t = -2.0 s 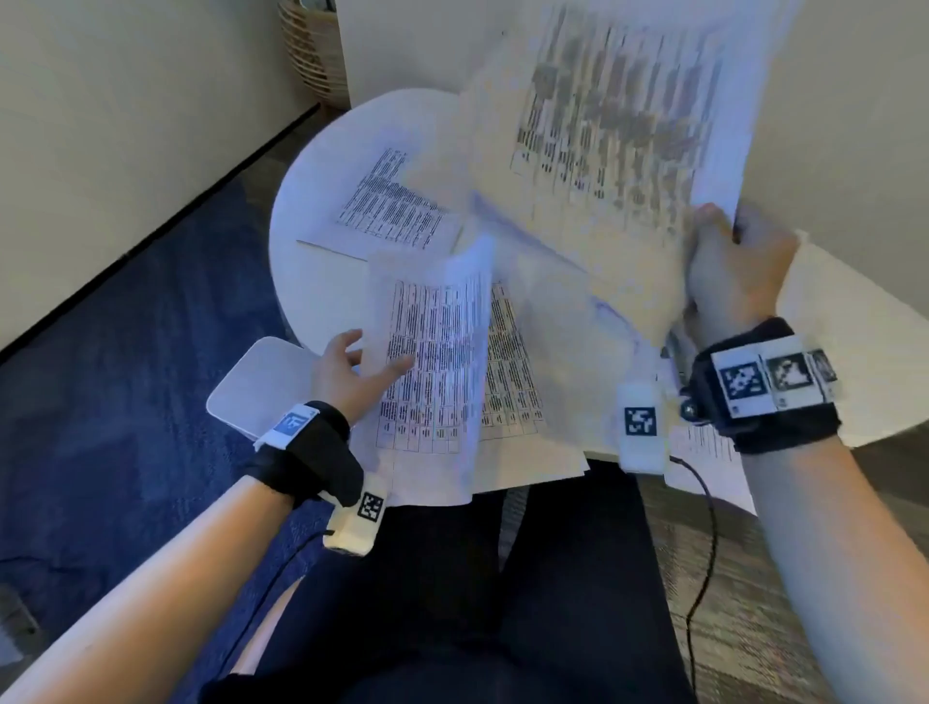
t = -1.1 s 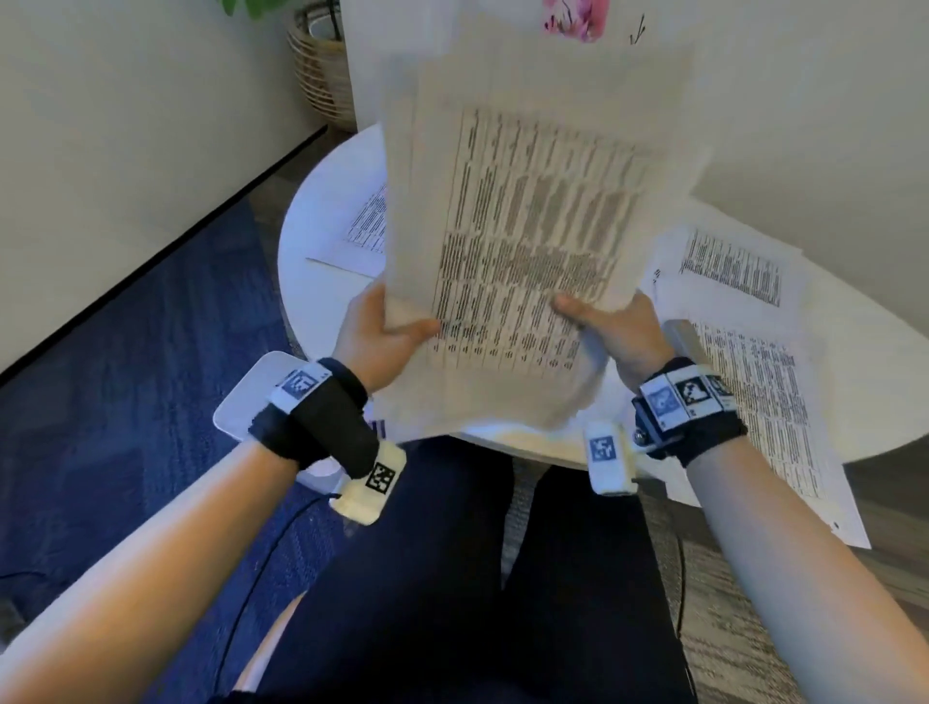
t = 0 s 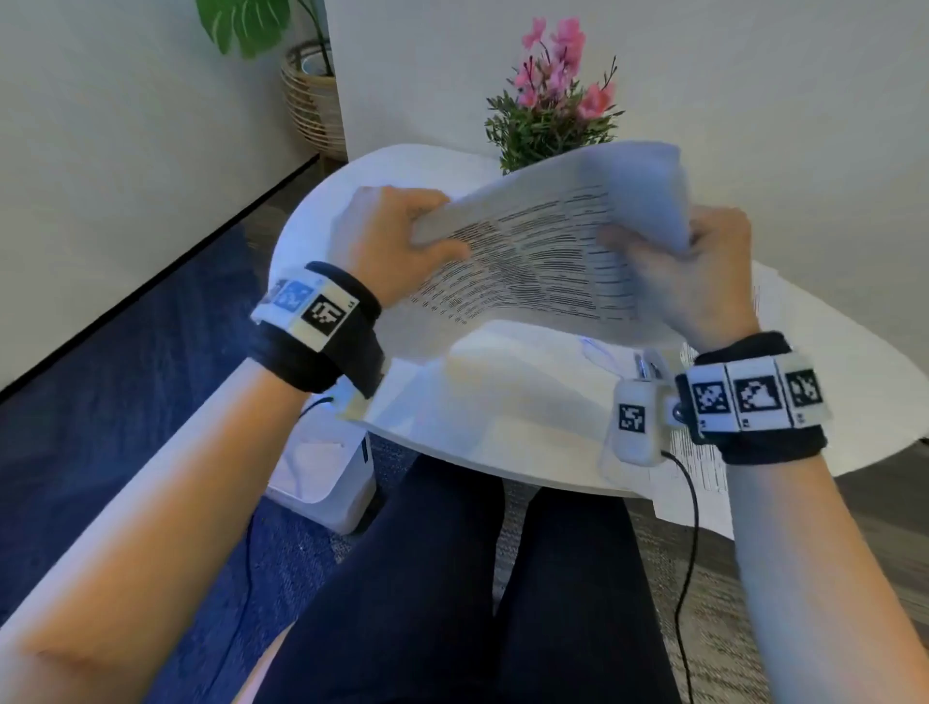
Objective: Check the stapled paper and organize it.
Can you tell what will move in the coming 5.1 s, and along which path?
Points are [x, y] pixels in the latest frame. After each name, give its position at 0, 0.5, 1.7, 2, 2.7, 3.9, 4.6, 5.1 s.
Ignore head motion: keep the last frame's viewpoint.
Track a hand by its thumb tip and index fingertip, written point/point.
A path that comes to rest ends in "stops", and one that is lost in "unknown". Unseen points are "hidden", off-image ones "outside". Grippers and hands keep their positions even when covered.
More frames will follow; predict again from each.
stack of printed paper: [534, 258] [505, 296] [533, 321] [532, 325] [519, 279] [497, 436] [494, 425] [492, 441]
gray stapler: [649, 366] [649, 366] [649, 366] [649, 366] [649, 366] [649, 366] [662, 348] [679, 342]
left hand: [471, 243]/[464, 226] [398, 260]/[350, 192] [419, 256]/[413, 256] [382, 212]/[390, 191] [433, 196]/[449, 193] [445, 364]/[437, 372] [446, 400]/[438, 377] [449, 404]/[445, 374]
right hand: [599, 228]/[629, 262] [599, 303]/[621, 289] [594, 266]/[612, 307] [608, 267]/[615, 306] [573, 280]/[583, 286] [562, 367]/[564, 374] [633, 342]/[654, 340] [668, 346]/[688, 359]

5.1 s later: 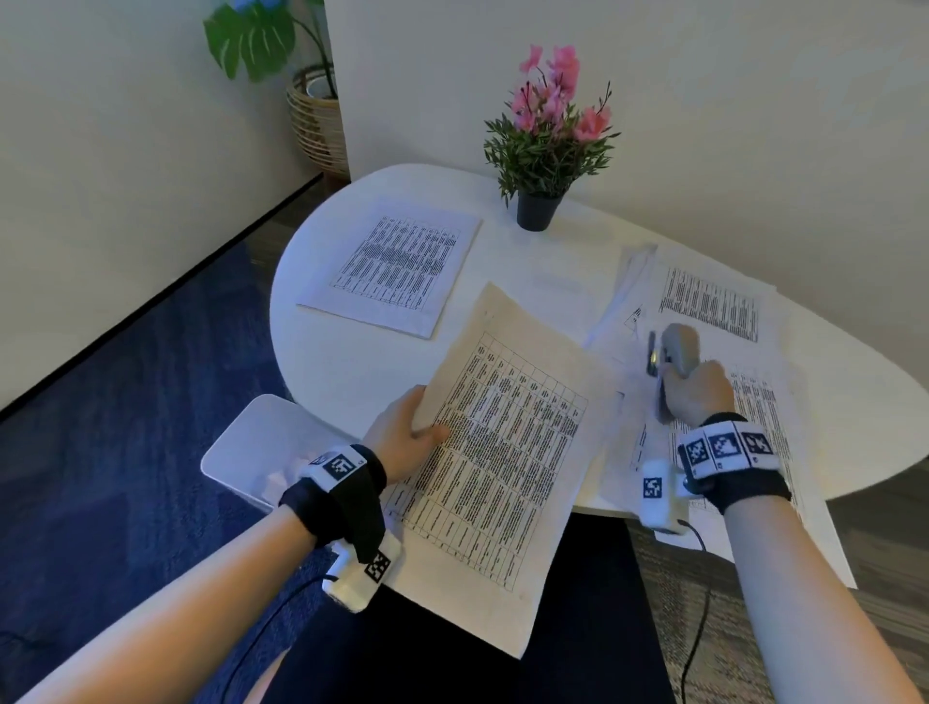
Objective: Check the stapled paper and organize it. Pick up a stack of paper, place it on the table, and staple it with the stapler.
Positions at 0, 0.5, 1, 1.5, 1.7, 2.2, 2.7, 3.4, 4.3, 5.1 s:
stack of printed paper: [491, 462] [511, 476] [508, 487] [513, 497] [509, 495] [413, 340] [395, 286] [398, 252] [396, 265] [396, 265]
stack of printed paper: [766, 421] [766, 421] [766, 421] [766, 421] [766, 421] [766, 421] [766, 421] [766, 421] [766, 421] [781, 469]
gray stapler: [676, 363] [656, 276] [610, 270] [619, 267] [602, 268] [598, 359] [599, 368] stops
left hand: [448, 424]/[443, 393] [473, 429]/[462, 384] [479, 432]/[480, 398] [481, 433]/[489, 408] [476, 432]/[482, 403] [361, 326]/[364, 306] [327, 291]/[325, 281] [331, 384]/[331, 375] [344, 420]/[354, 403] [345, 425]/[353, 408]
right hand: [667, 365]/[687, 378] [625, 257]/[629, 266] [591, 247]/[577, 268] [605, 234]/[588, 275] [587, 240]/[573, 274] [582, 354]/[607, 375] [481, 330]/[477, 324] [418, 293]/[432, 290] [648, 365]/[659, 361] [745, 472]/[802, 483]

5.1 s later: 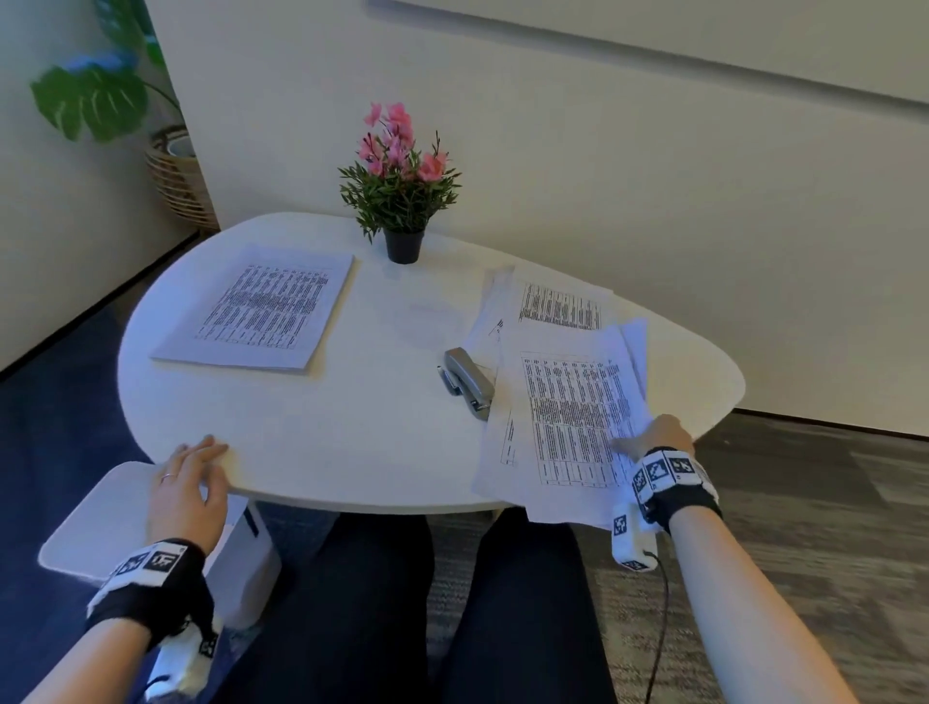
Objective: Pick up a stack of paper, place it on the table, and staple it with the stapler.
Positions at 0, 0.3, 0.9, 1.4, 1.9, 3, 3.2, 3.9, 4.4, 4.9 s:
stack of printed paper: [573, 421] [577, 406] [518, 330] [421, 446] [405, 445] [366, 459] [386, 487] [363, 505] stops
gray stapler: [467, 382] [467, 382] hidden hidden [484, 376] [482, 344] [455, 341] [329, 410] [323, 404] [315, 399]
left hand: [212, 473]/[222, 455] [217, 470]/[229, 454] [252, 467]/[254, 448] [301, 466]/[311, 436] [340, 453]/[309, 418] [266, 427]/[236, 417] [293, 470]/[249, 440] [335, 469]/[304, 423] [335, 474]/[299, 423] [335, 477]/[281, 416]
right hand: [598, 445]/[640, 445] [645, 399]/[639, 391] [594, 353]/[581, 355] [477, 429]/[494, 413] [464, 387]/[480, 393] [470, 346]/[486, 352] [446, 354]/[462, 347] [321, 414]/[340, 395] [318, 407]/[334, 389] [311, 402]/[332, 387]

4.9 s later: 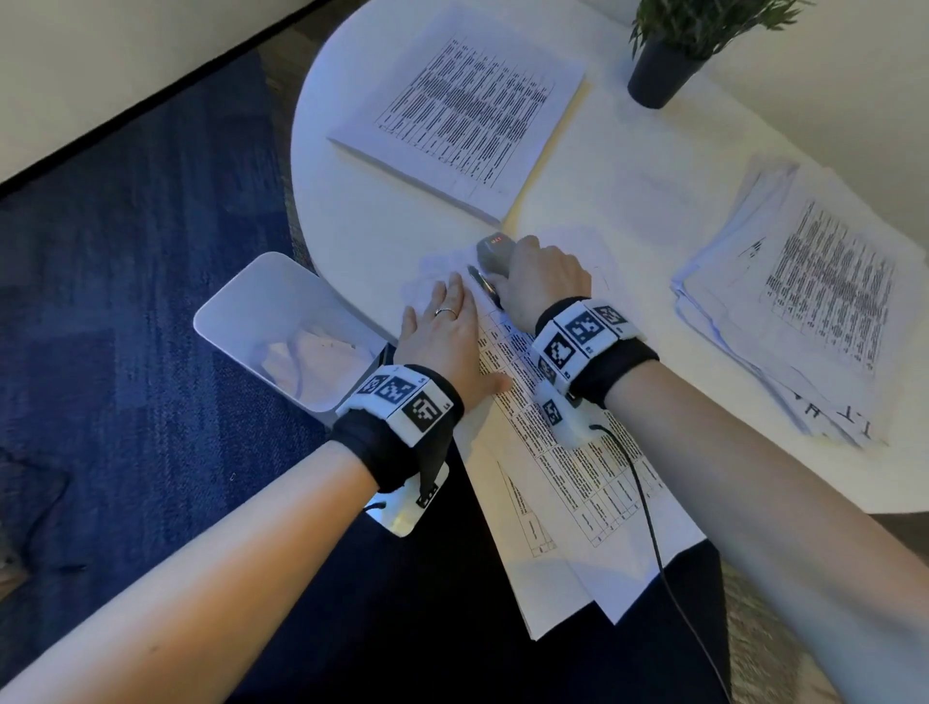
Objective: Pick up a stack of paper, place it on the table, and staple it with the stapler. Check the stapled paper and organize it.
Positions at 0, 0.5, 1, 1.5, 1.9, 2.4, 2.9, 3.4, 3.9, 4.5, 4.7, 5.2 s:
stack of printed paper: [559, 450] [559, 450] [559, 450] [559, 450] [593, 412] [588, 412] [582, 414] [817, 224] outside outside outside outside
gray stapler: [496, 263] [489, 254] [482, 243] [579, 216] [650, 257] [679, 273] [679, 273] hidden hidden hidden hidden hidden
left hand: [510, 375]/[465, 276] [508, 375]/[466, 274] [509, 373]/[464, 271] [500, 365]/[457, 278] [488, 370]/[436, 278] [488, 361]/[444, 287] [468, 348]/[394, 264] [612, 251]/[559, 168] [824, 67]/outside outside outside [830, 119]/[787, 49]
right hand: [500, 270]/[527, 258] [493, 259]/[519, 249] [490, 244]/[512, 235] [576, 221]/[606, 217] [650, 260]/[683, 257] [617, 330]/[648, 352] [608, 382]/[647, 349] [854, 282]/[872, 232] [893, 205]/outside outside outside outside

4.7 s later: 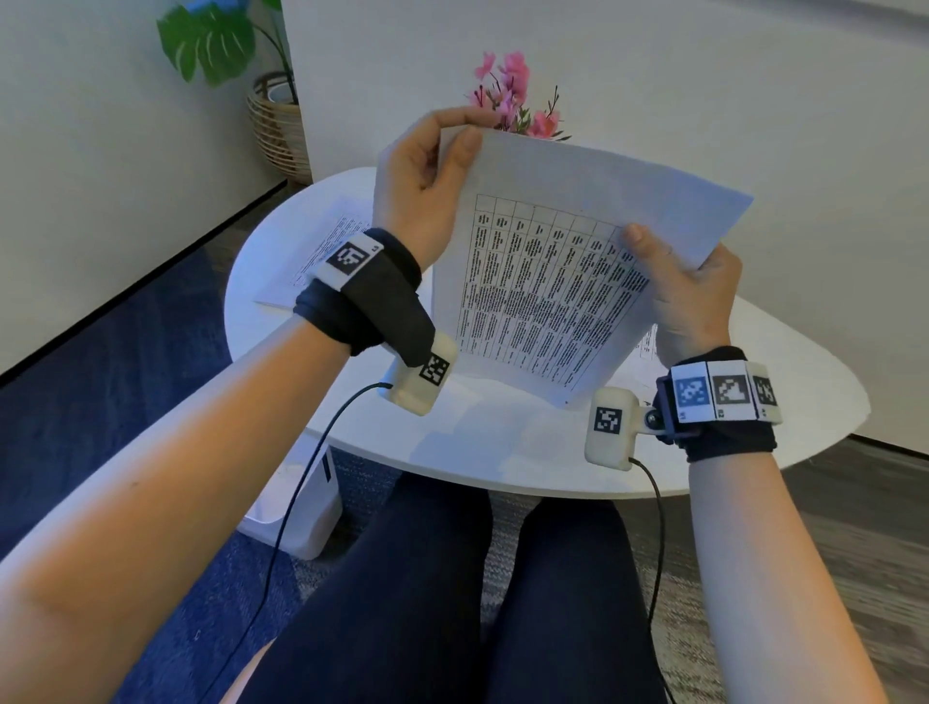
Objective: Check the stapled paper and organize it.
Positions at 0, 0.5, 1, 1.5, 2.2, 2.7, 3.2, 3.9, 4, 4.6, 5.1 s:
stack of printed paper: [555, 273] [558, 276] [556, 278] [536, 273] [346, 358] [354, 404] [413, 352] [611, 384] [610, 383] [604, 382] [600, 380]
gray stapler: hidden hidden hidden hidden [520, 337] [521, 345] [531, 330] [663, 406] [665, 405] [658, 409] [658, 412]
left hand: [475, 136]/[489, 128] [509, 235]/[483, 206] [500, 279]/[489, 274] [477, 301]/[467, 314] [301, 356]/[291, 362] [309, 409]/[305, 410] [366, 353]/[358, 362] [383, 425]/[395, 368] [392, 453]/[400, 379] [406, 494]/[391, 460] [412, 446]/[415, 435]
right hand: [624, 234]/[639, 219] [595, 264]/[617, 245] [562, 306]/[597, 280] [542, 309]/[588, 320] [509, 327]/[543, 334] [514, 342]/[534, 355] [512, 314]/[504, 326] [645, 388]/[644, 400] [642, 389]/[640, 401] [634, 395]/[636, 404] [633, 396]/[631, 405]

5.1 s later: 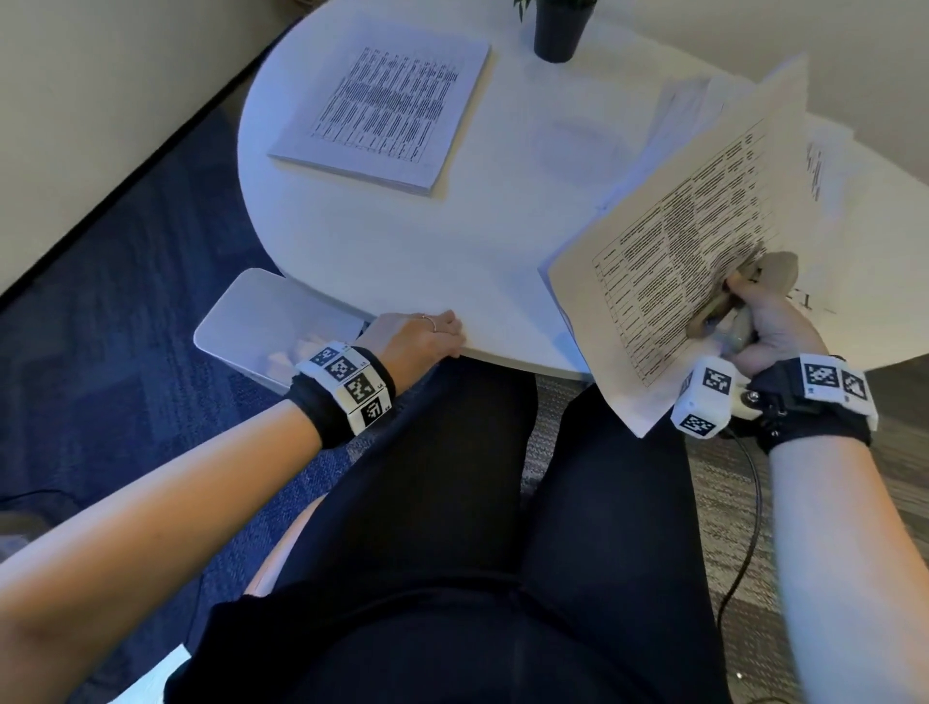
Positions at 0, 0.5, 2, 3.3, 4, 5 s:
stack of printed paper: [679, 254] [675, 254] [657, 267] [588, 95] [372, 230] [476, 286]
gray stapler: [748, 295] [749, 297] [749, 297] [653, 203] [832, 138] outside
left hand: [451, 324]/[455, 313] [433, 352]/[441, 347] [255, 293]/[256, 282] [483, 158]/[472, 138] [294, 171]/[289, 154] [426, 206]/[426, 198]
right hand: [718, 274]/[714, 285] [724, 276]/[725, 287] [728, 274]/[735, 293] [610, 225]/[642, 177] [805, 114]/[792, 138] outside

